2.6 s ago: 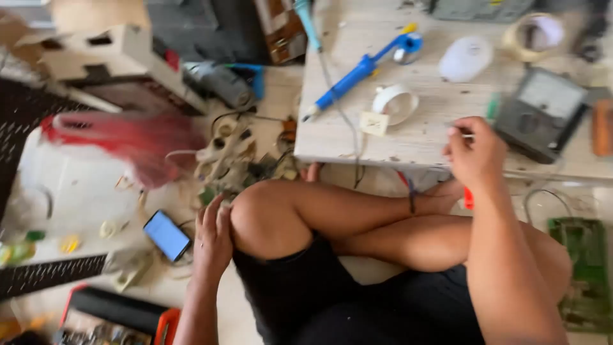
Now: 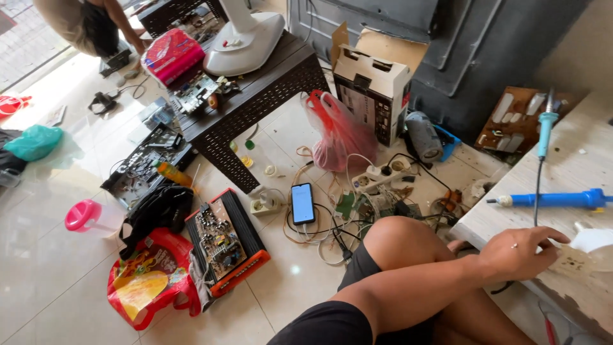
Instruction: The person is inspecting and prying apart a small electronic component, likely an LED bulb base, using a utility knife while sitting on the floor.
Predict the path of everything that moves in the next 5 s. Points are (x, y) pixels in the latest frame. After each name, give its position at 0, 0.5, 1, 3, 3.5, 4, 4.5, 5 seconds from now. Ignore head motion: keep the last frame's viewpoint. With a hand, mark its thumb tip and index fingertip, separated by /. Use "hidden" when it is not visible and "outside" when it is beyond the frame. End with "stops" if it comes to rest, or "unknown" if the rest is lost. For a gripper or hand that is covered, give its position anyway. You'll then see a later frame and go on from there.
left hand: (552, 256)/(565, 244) (542, 253)/(552, 245) (541, 254)/(546, 244) (565, 334)/(562, 326) (549, 278)/(559, 274) (516, 316)/(547, 325) (520, 333)/(544, 316) (523, 306)/(531, 291)

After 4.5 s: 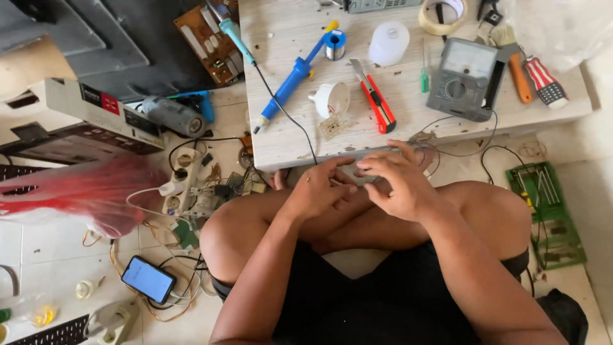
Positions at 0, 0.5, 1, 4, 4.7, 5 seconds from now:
white LED bulb base with attached circuit board: (330, 107) (330, 107) (330, 107) (316, 127) stops
left hand: (352, 193)/(354, 164) (338, 175)/(335, 156) (353, 175)/(338, 157) (330, 139)/(313, 115) (330, 143)/(316, 119) (329, 142)/(315, 119)
right hand: (363, 181)/(360, 163) (366, 176)/(367, 159) (363, 182)/(358, 160) (385, 150)/(379, 147) (396, 150)/(390, 141) (396, 150)/(390, 142)

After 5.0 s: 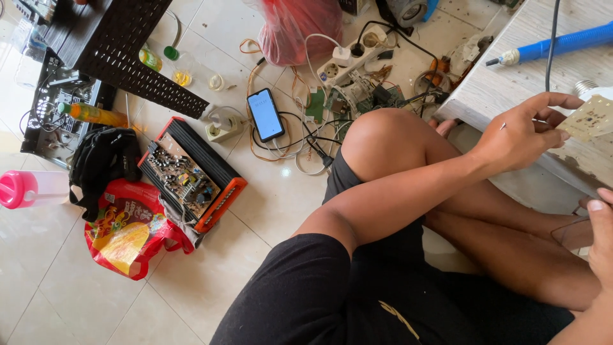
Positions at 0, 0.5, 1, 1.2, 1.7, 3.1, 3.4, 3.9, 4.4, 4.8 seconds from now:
white LED bulb base with attached circuit board: (592, 115) (594, 107) (602, 104) (602, 100) (605, 98) (594, 115) stops
multimeter test probes: hidden hidden (609, 218) (607, 211) (605, 212) (605, 160) (608, 160) (599, 160) stops
left hand: (562, 139)/(577, 103) (563, 132)/(577, 95) (563, 124)/(571, 93) (564, 119)/(572, 88) (566, 122)/(573, 93) (560, 132)/(558, 120) (562, 139)/(560, 126) (560, 142)/(559, 127) stops
right hand: (599, 206)/(600, 193) (598, 208)/(599, 195) (589, 207)/(596, 192) (590, 203)/(595, 200) (589, 203)/(597, 191) (596, 155)/(610, 135) (597, 152)/(606, 135) (591, 152)/(598, 136) (589, 154)/(594, 136) (594, 153)/(600, 135)

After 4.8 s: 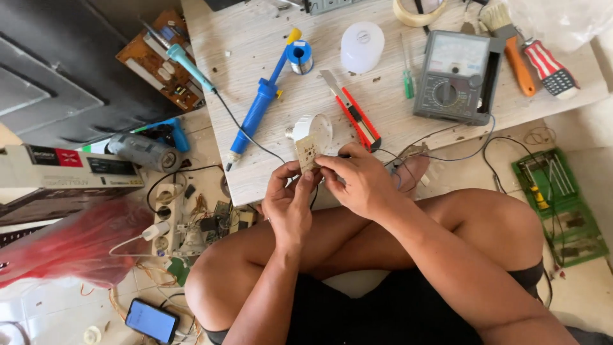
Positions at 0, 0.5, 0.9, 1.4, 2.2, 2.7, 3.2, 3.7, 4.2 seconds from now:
white LED bulb base with attached circuit board: (308, 141) (311, 141) (314, 142) (314, 143) (312, 143) (318, 133) (293, 135) (299, 138) (299, 142)
left hand: (307, 175)/(300, 164) (307, 173)/(300, 161) (309, 172)/(300, 159) (311, 175)/(302, 161) (309, 178)/(300, 166) (327, 165)/(319, 151) (323, 161)/(317, 148) (320, 163)/(315, 149) (319, 164)/(313, 151)

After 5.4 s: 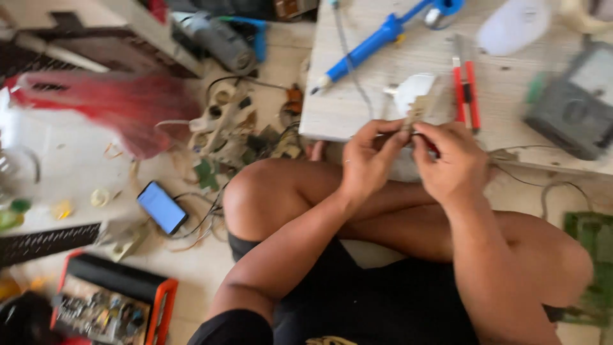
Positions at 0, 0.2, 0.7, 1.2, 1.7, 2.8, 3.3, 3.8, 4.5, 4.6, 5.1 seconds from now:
right hand: (417, 136)/(415, 125) (424, 135)/(421, 124) (428, 137)/(424, 127) (429, 138)/(424, 125) (428, 137)/(425, 126) (434, 140)/(433, 127) (432, 140)/(430, 128) (430, 140)/(429, 127) (438, 141)/(432, 129) (438, 142)/(432, 130) (433, 142)/(430, 129)

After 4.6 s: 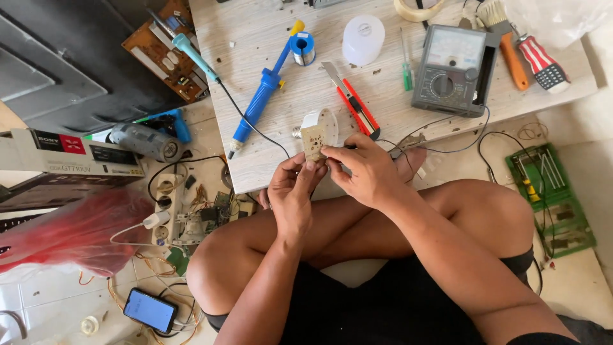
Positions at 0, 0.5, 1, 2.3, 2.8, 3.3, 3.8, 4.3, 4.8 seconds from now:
multimeter test probes: (339, 160) (342, 161) (341, 160) (343, 161) (350, 157) (353, 155) (346, 161) stops
left hand: (309, 165)/(305, 157) (311, 163)/(308, 154) (312, 162)/(308, 154) (311, 163)/(306, 155) (316, 166)/(298, 149) (316, 165)/(298, 136) (314, 164)/(294, 138) (315, 166)/(295, 141) (314, 168)/(294, 145)
right hand: (336, 156)/(323, 150) (334, 157)/(322, 149) (333, 155)/(322, 147) (334, 158)/(325, 147) (335, 155)/(333, 135) (336, 153)/(336, 134) (337, 160)/(329, 149) stops

